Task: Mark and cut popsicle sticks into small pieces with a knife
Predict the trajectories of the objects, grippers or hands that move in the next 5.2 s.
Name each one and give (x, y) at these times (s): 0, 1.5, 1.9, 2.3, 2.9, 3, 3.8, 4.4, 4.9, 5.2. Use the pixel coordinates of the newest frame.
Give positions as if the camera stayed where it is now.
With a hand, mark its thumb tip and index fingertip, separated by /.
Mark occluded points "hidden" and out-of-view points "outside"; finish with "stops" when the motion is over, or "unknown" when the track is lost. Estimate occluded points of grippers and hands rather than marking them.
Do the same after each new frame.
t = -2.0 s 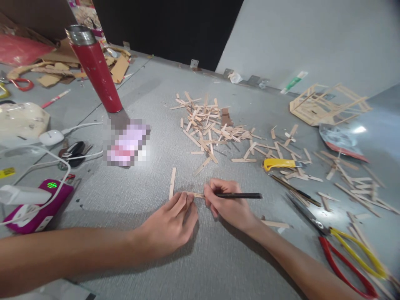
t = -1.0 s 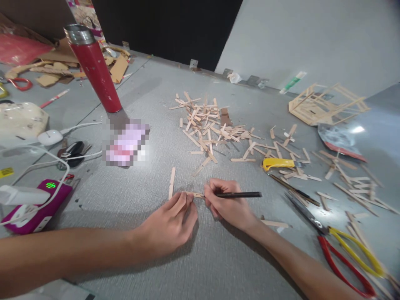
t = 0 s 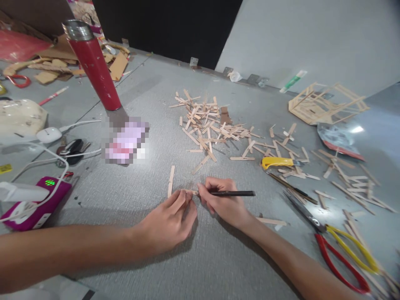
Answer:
black pen: (227, 193) (233, 192) (232, 192) (232, 193) (232, 193) (232, 194) (232, 193) (231, 193) (236, 194) (239, 189)
wooden popsicle stick: (193, 193) (195, 193) (195, 193) (195, 193) (195, 193) (195, 193) (195, 193) (195, 193) (196, 193) (201, 196)
right hand: (194, 184)/(208, 203) (201, 184)/(212, 201) (201, 185)/(211, 201) (201, 185)/(212, 202) (200, 184)/(211, 201) (201, 184)/(211, 201) (201, 185)/(210, 201) (201, 185)/(212, 202) (201, 183)/(211, 198) (226, 171)/(220, 171)

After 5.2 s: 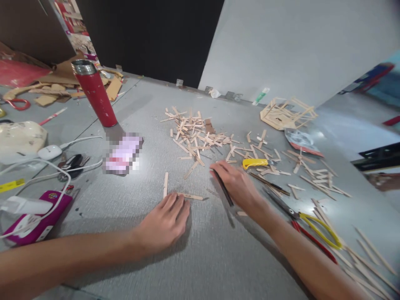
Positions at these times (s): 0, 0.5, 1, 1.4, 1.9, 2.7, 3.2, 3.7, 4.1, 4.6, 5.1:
black pen: (223, 187) (206, 162) stops
yellow utility knife: (256, 163) (253, 164) (240, 175) (223, 190) (225, 195) (224, 193) (221, 197) (220, 196) (220, 197) (219, 200) (220, 205)
wooden popsicle stick: (193, 197) (190, 208) (186, 197) stops
left hand: (184, 218)/(188, 204) (182, 216)/(188, 202) (186, 220)/(189, 201) (187, 221)/(190, 198) (186, 221)/(191, 199) (183, 219)/(191, 198) (183, 219)/(191, 199) (183, 219)/(191, 198) (183, 219)/(192, 198) (187, 222)/(190, 197) (186, 224)/(189, 196)
right hand: (212, 173)/(208, 175) (254, 160)/(251, 166) unknown

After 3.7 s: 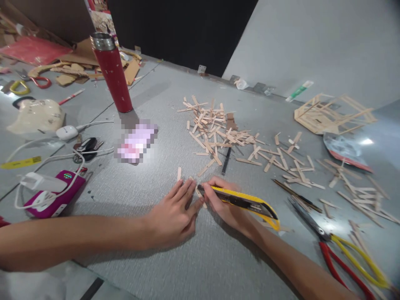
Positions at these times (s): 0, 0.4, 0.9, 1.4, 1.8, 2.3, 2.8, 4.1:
yellow utility knife: (242, 202) (243, 203) (242, 207) (243, 215) (247, 212) (244, 209) stops

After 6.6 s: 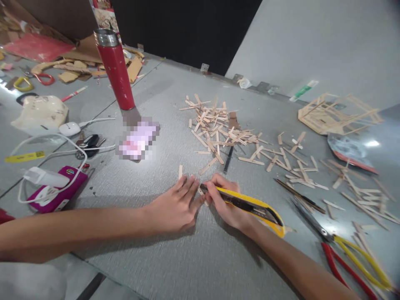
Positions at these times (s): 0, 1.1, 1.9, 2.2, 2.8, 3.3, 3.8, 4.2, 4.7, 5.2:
yellow utility knife: (246, 205) (242, 211) (244, 204) (242, 203) (244, 207) (247, 205) (253, 211) (260, 210) (263, 207) (253, 206)
wooden popsicle stick: (201, 191) (200, 191) (200, 191) (200, 191) (200, 191) (200, 191) (203, 197) (206, 207) (203, 192) (203, 191)
left hand: (195, 214)/(205, 193) (196, 213)/(203, 193) (196, 214)/(204, 192) (196, 214)/(204, 192) (196, 213)/(203, 193) (196, 214)/(204, 192) (194, 208)/(202, 196) (199, 223)/(203, 225) (201, 219)/(208, 197) (197, 218)/(210, 195)
right hand: (205, 182)/(212, 197) (204, 186)/(214, 201) (204, 183)/(212, 198) (203, 183)/(212, 197) (204, 186)/(214, 201) (205, 185)/(213, 200) (215, 179)/(215, 181) (218, 183)/(217, 184) (218, 180)/(219, 184) (210, 182)/(215, 194)

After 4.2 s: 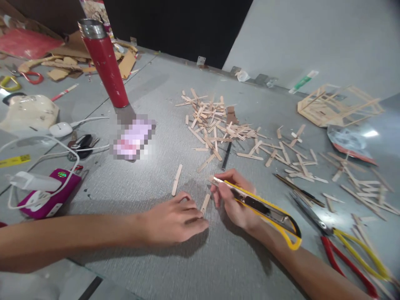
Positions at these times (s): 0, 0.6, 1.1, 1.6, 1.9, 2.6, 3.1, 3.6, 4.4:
yellow utility knife: (259, 208) (262, 205) (252, 204) (247, 203) (242, 210) (247, 212) (246, 206) (244, 211) (245, 203)
wooden popsicle stick: (204, 206) (201, 190) stops
left hand: (198, 223)/(201, 224) (199, 218)/(206, 195) (195, 217)/(208, 194) (194, 215)/(208, 195) (194, 211)/(209, 193) (194, 209)/(209, 193) stops
right hand: (215, 182)/(215, 182) (216, 178)/(217, 182) (208, 181)/(213, 192) (205, 181)/(211, 192) (203, 183)/(213, 195) (207, 184)/(213, 200) (205, 180)/(210, 194) (205, 183)/(214, 198) (206, 180)/(210, 195)

